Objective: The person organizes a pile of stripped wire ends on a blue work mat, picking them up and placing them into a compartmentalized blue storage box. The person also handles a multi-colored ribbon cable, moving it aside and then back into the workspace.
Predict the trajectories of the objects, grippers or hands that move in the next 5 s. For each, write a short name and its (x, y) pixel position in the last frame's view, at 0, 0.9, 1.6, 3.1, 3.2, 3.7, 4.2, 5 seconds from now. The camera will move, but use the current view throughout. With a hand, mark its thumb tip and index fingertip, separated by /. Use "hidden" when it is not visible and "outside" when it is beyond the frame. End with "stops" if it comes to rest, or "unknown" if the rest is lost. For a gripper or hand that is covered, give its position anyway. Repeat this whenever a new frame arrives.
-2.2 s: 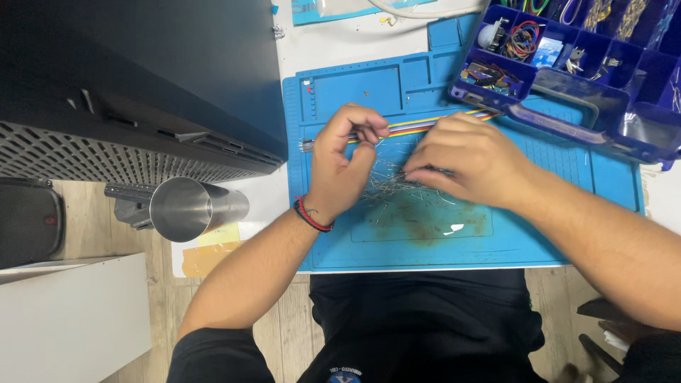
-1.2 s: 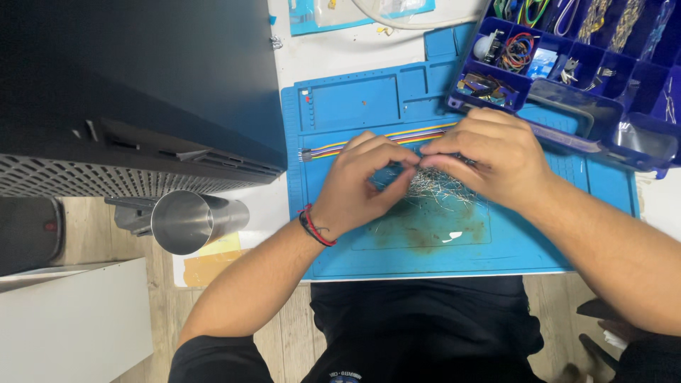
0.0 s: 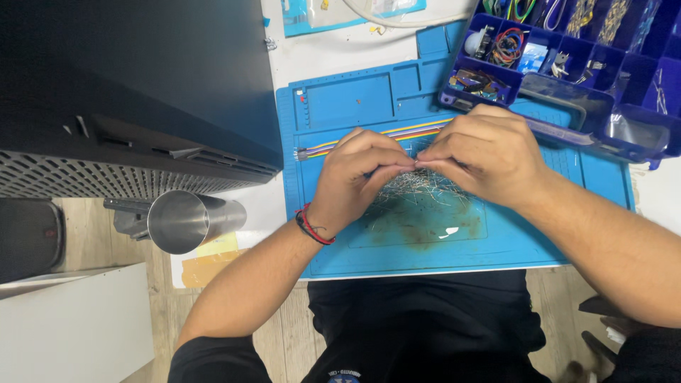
right hand: (416, 157)/(423, 162) (418, 159)/(420, 164) (416, 159)/(420, 160) (417, 152)/(419, 156) (417, 154)/(419, 157) (423, 148)/(420, 150) (426, 149)/(424, 152) outside

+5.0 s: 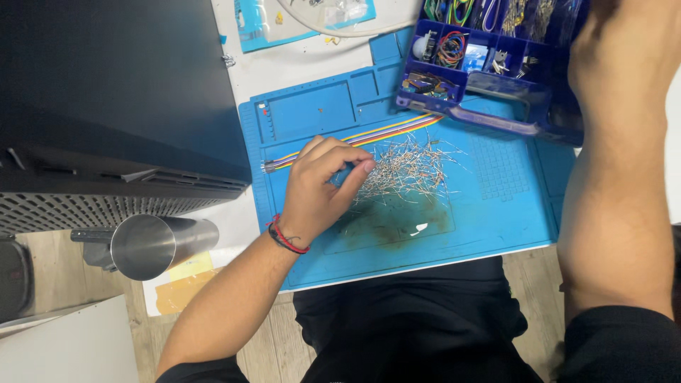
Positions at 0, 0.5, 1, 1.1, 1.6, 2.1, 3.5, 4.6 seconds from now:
left hand: (372, 164)/(368, 165) (364, 159)/(366, 159) (361, 183)/(368, 160) (363, 182)/(367, 164) (365, 177)/(363, 179) (360, 174)/(360, 175) (368, 169)/(369, 164) (366, 166)/(367, 165)
right hand: outside (583, 4)/outside (397, 165)/(396, 150) (394, 178)/(389, 152) (388, 169)/(395, 162) (390, 155)/(388, 145) (384, 159)/(378, 141) (381, 157)/(376, 136)

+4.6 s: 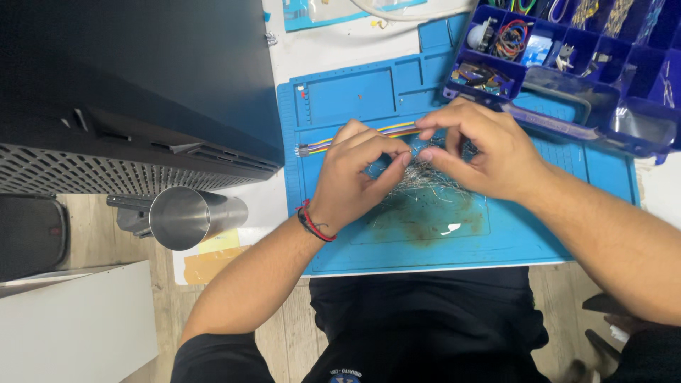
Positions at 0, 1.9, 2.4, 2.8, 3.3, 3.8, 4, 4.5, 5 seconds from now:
small silver wire piece: hidden (407, 147) (411, 148) (413, 149) (412, 155) (414, 158) stops

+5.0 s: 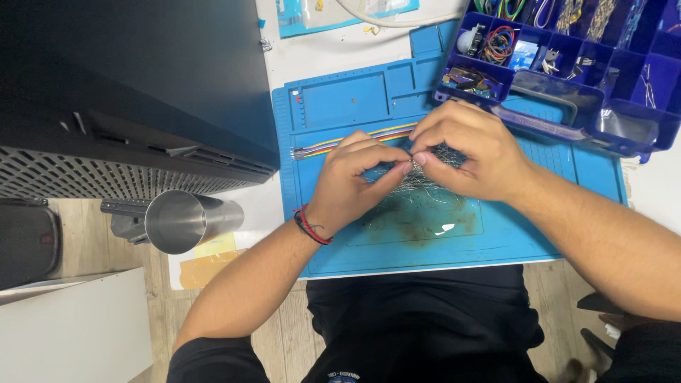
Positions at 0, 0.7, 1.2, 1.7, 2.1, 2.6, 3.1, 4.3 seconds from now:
left hand: (408, 165)/(411, 160) (409, 162)/(406, 166) (409, 161)/(409, 161) (407, 180)/(410, 160) (399, 165)/(401, 171) (401, 163)/(398, 162) (407, 165)/(406, 161) (406, 163)/(405, 160)
right hand: (413, 150)/(413, 153) outside outside/(669, 1) (461, 128)/(452, 110) (431, 163)/(423, 145) (420, 157)/(424, 157) (419, 158)/(424, 157) (413, 158)/(417, 159)

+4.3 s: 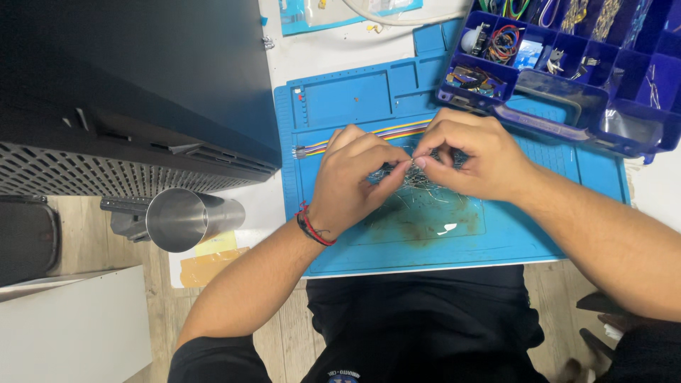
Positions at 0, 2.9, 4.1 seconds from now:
right hand: (416, 157)/(420, 158) outside/(660, 7) (423, 159)/(428, 158)

